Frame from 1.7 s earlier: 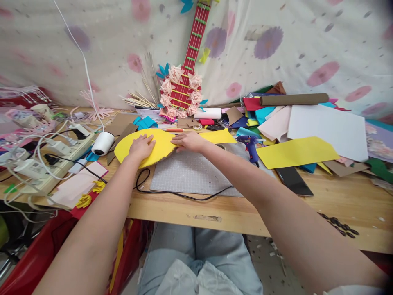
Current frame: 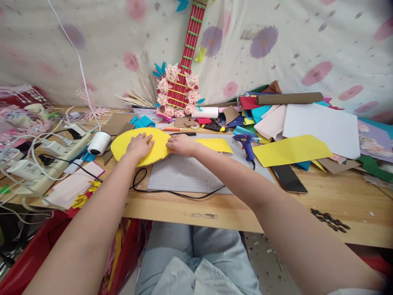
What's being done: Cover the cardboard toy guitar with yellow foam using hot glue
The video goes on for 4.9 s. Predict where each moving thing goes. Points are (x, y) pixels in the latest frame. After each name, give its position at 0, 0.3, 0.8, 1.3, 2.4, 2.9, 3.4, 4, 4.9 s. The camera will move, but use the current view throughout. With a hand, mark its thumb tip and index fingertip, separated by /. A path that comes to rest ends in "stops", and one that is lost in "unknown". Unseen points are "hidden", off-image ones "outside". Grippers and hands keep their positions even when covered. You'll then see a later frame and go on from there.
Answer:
blue hot glue gun: (246, 143) (246, 143) (246, 143) (246, 143) (246, 143) (246, 143) (246, 143) (246, 142) (194, 153)
left hand: (153, 141)/(151, 136) (153, 140)/(151, 136) (156, 139)/(158, 134) (170, 153)/(168, 143) (171, 158)/(168, 143) (167, 157)/(168, 144) (167, 157)/(168, 145) (168, 161)/(170, 140) (168, 154)/(164, 155)
right hand: (170, 151)/(170, 149) (169, 152)/(167, 148) (198, 141)/(198, 144) (201, 143)/(203, 148) (205, 143)/(206, 150) (204, 144)/(206, 150) (212, 139)/(212, 145) (237, 147)/(245, 147) (187, 156)/(191, 162)

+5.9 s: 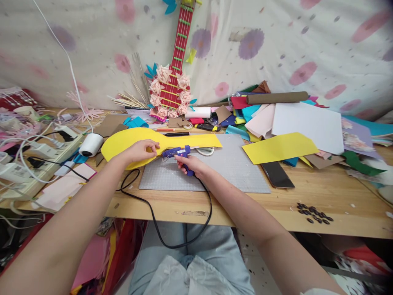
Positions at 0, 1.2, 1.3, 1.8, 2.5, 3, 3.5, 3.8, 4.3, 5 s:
blue hot glue gun: (181, 154) (182, 154) (182, 154) (182, 154) (194, 150) (195, 150) stops
left hand: (160, 155)/(154, 155) (159, 155)/(154, 155) (160, 155)/(154, 155) (160, 155)/(154, 155) (160, 155)/(159, 152) (157, 159)/(160, 150) (159, 150)/(160, 147) (159, 146)/(156, 148) (160, 155)/(162, 145) (163, 154)/(160, 138)
right hand: (173, 155)/(179, 163) (173, 155)/(180, 163) (173, 155)/(180, 163) (173, 155)/(179, 163) (187, 151)/(190, 159) (188, 150)/(191, 158) stops

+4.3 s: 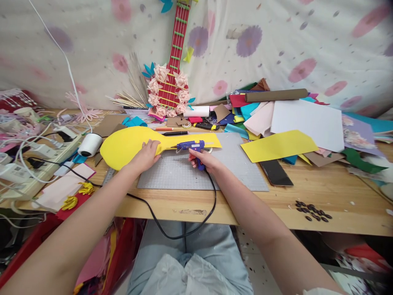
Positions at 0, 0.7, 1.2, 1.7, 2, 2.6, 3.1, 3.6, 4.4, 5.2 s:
cardboard guitar with yellow foam face: (146, 144) (146, 144) (145, 144) (146, 143) (145, 143) (125, 107) (148, 143) stops
blue hot glue gun: (195, 149) (196, 148) (228, 134) (233, 136) (235, 138) (239, 136) (235, 135) (195, 138) (177, 135) (179, 136)
left hand: (159, 155)/(160, 144) (161, 154)/(159, 137) (164, 149)/(162, 136) (178, 148)/(179, 139) (174, 144)/(181, 136) (160, 128)/(166, 125) (165, 149)/(174, 149) (164, 151)/(162, 145) (143, 142)/(144, 149) (142, 142)/(147, 149)
right hand: (187, 149)/(190, 157) (189, 148)/(191, 156) (224, 128)/(222, 137) (231, 130)/(228, 138) (232, 130)/(229, 138) (241, 127)/(236, 136) (229, 130)/(226, 137) (190, 141)/(194, 144) (171, 140)/(177, 142) (174, 142)/(181, 143)

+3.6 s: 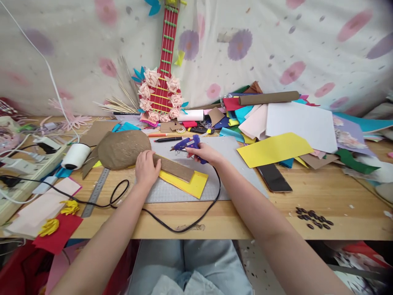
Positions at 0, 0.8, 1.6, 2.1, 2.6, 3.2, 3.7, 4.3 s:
blue hot glue gun: (190, 145) (170, 142) (172, 143) (180, 147) (193, 148) (182, 149) (194, 152) (210, 158)
left hand: (157, 160)/(155, 153) (133, 152)/(135, 159) (132, 152)/(139, 159) (136, 152)/(140, 159) (163, 160)/(159, 158) (166, 164)/(160, 159) stops
right hand: (184, 149)/(188, 152) (164, 148)/(171, 150) (167, 150)/(175, 151) (176, 155)/(182, 153) (189, 156)/(193, 157) (178, 156)/(185, 156) (191, 161)/(194, 159) (208, 167)/(212, 166)

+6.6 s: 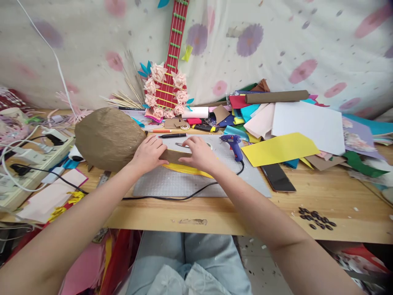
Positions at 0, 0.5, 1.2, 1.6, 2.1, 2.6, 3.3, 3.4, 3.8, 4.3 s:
left hand: (167, 162)/(167, 154) (168, 163)/(172, 140) (173, 159)/(176, 154) (182, 162)/(190, 154) (184, 160)/(192, 155) (190, 160)/(199, 158) (192, 160)/(200, 159) (192, 160)/(200, 159) (185, 161)/(194, 151) (162, 156)/(170, 151)
right hand: (180, 160)/(182, 147) (191, 157)/(187, 156) (198, 152)/(195, 149) (196, 161)/(191, 157) (201, 160)/(198, 157) (201, 161)/(201, 155) (201, 161)/(198, 155) (201, 161)/(196, 156) (200, 161)/(196, 159) (201, 160)/(193, 155)

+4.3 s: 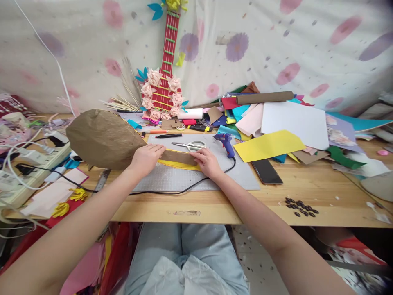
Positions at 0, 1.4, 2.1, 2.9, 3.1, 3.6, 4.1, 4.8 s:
cardboard guitar with yellow foam face: (125, 146) (125, 145) (123, 146) (127, 145) (124, 146) (123, 146) (120, 147) (115, 148)
left hand: (159, 154)/(166, 150) (170, 157)/(175, 146) (170, 156)/(177, 150) (171, 157)/(176, 150) (176, 155)/(176, 147) (178, 157)/(178, 153) (186, 158)/(186, 153) (189, 159)/(190, 156)
right hand: (195, 158)/(188, 154) (193, 159)/(183, 148) (191, 159)/(187, 152) (193, 159)/(191, 150) (193, 159)/(191, 149) (195, 155)/(195, 150) (195, 154)/(193, 154) (193, 156)/(191, 153)

